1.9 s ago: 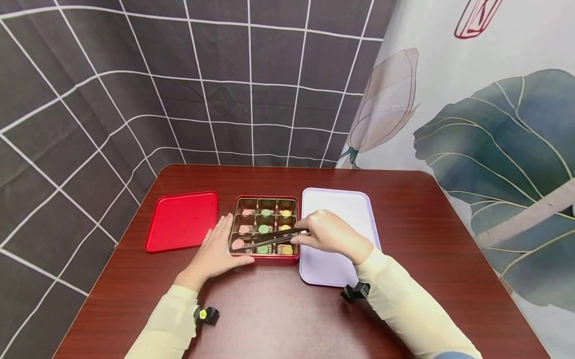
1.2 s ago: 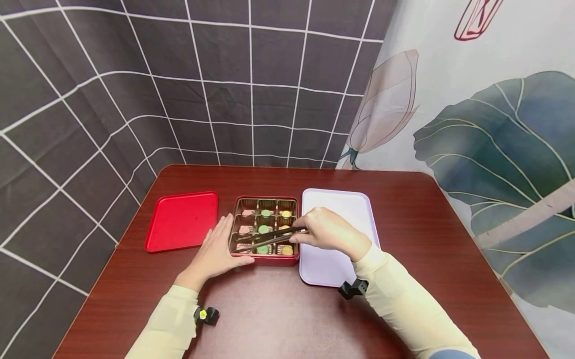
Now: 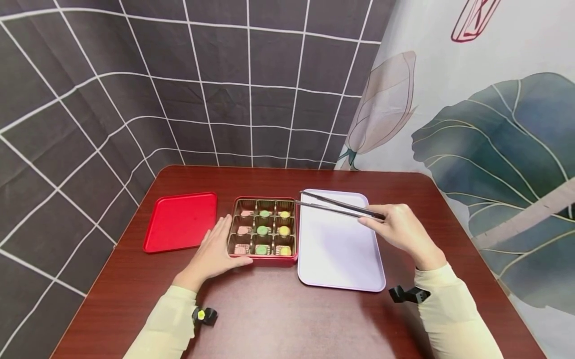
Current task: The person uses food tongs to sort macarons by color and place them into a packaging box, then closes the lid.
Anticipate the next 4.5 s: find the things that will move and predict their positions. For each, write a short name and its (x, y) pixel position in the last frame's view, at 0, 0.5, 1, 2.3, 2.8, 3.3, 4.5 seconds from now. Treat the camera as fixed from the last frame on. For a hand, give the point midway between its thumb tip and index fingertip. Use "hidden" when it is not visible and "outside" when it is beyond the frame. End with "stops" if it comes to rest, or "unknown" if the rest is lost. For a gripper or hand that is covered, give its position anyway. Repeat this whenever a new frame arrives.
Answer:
metal food tongs: (341, 207) (379, 199) (403, 202) (411, 222) (406, 228) stops
right hand: (366, 219) (401, 213) (426, 218) (430, 236) (424, 244) (424, 247) (422, 234)

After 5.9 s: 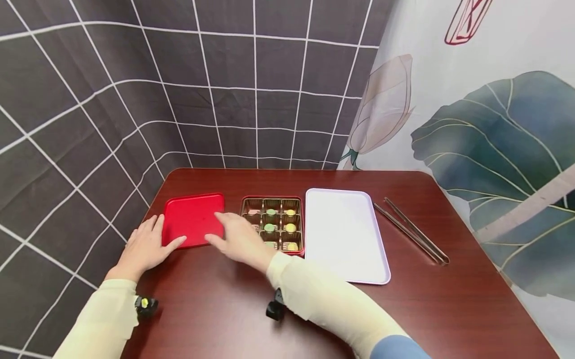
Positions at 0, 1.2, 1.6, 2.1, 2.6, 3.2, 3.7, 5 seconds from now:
red square box lid: (193, 219) (194, 219) (190, 224) (187, 228) (184, 229) (181, 222) (192, 206) (266, 188)
left hand: (175, 228) (174, 234) (170, 239) (170, 243) (168, 244) (162, 234) (170, 217) (238, 201)
right hand: (213, 225) (214, 230) (213, 232) (212, 238) (211, 237) (213, 226) (229, 211) (304, 196)

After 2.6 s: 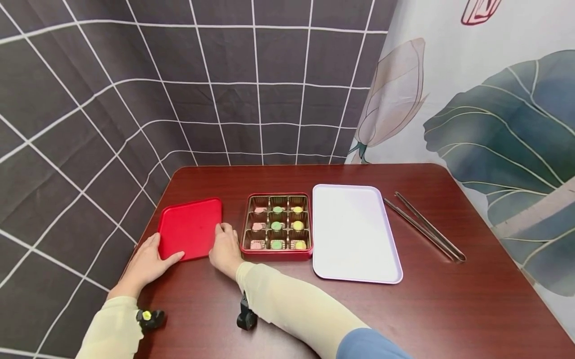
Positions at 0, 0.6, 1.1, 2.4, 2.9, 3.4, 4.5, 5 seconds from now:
red square box lid: (190, 229) (186, 223) (196, 207) (271, 187) (282, 186) (292, 186) (282, 215) (278, 219)
left hand: (174, 245) (168, 235) (175, 218) (242, 201) (251, 194) (261, 194) (253, 194) (251, 201)
right hand: (217, 237) (218, 226) (234, 211) (311, 194) (322, 187) (331, 174) (313, 195) (307, 200)

